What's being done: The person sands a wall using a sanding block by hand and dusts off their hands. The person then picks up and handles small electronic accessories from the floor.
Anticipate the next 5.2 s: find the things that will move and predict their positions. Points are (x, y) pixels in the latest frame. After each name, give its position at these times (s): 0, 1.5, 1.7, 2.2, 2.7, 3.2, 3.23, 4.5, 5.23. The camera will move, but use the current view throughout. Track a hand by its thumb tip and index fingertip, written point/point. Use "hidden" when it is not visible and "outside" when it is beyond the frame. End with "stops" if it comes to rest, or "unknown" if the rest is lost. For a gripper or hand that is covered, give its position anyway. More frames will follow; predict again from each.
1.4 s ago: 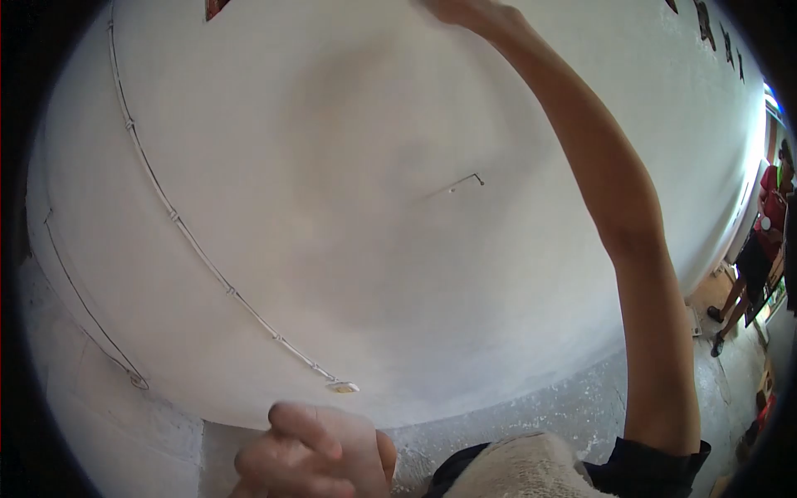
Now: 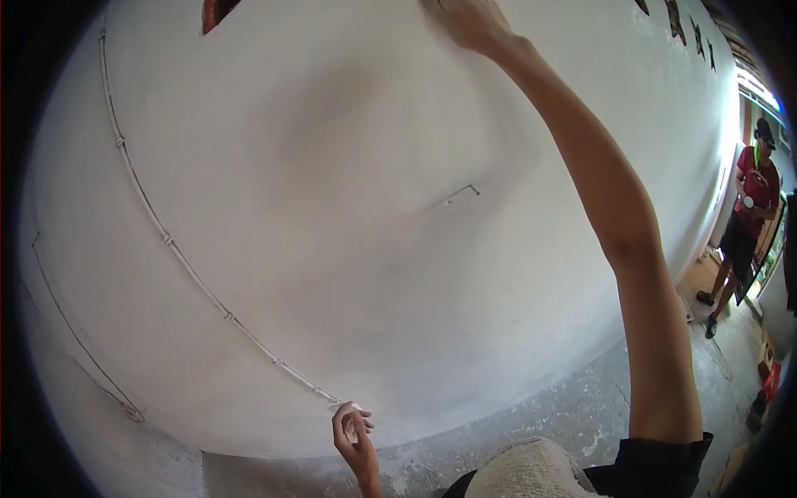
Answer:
gray sandpaper sanding block: (431, 10) (677, 432) (696, 427) (750, 359) hidden hidden hidden hidden hidden
left hand: (357, 414)/(352, 404) (673, 426)/(671, 421) (702, 422)/(700, 418) (754, 354)/(750, 354) unknown
right hand: outside (690, 427)/(696, 418) unknown

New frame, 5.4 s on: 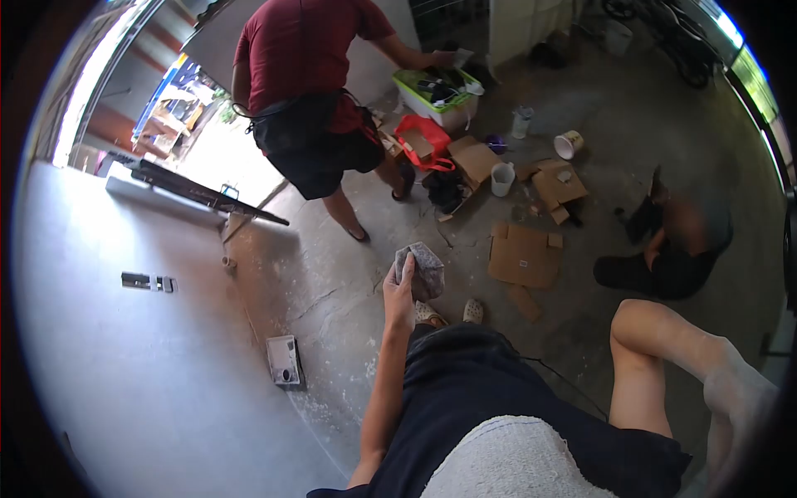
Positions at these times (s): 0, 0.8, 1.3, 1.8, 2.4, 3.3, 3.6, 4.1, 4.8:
gray sandpaper sanding block: (421, 270) (391, 289) (415, 280) (441, 180) hidden hidden hidden hidden (483, 169)
small black earbud: hidden hidden hidden (638, 137) (496, 91) (486, 94) (487, 92) (493, 58) (529, 116)
black earbud charging case: hidden hidden hidden hidden hidden (452, 88) (456, 78) (485, 74) (515, 143)
left hand: (409, 258)/(417, 254) (378, 278)/(385, 274) (405, 268)/(411, 264) (438, 162)/(441, 159) (463, 90)/(459, 90) (454, 93)/(453, 86) (459, 80)/(453, 74) (488, 77)/(484, 71) (499, 122)/(507, 140)

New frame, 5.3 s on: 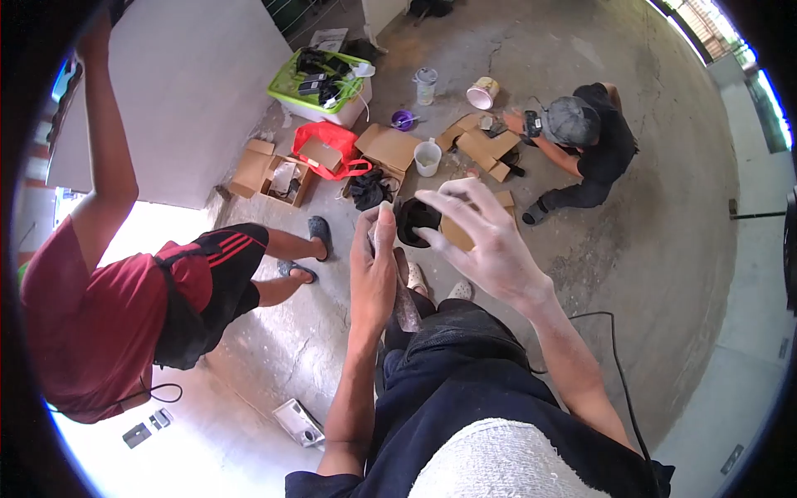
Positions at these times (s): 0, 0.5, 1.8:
gray sandpaper sanding block: (405, 301) (354, 290) (357, 191)
black earbud charging case: (415, 223) (373, 211) (363, 102)
left hand: (380, 210)/(399, 219) (341, 202)/(358, 203) (336, 183)/(337, 194)
right hand: (436, 234)/(429, 199) (401, 235)/(394, 185) (362, 99)/(366, 104)

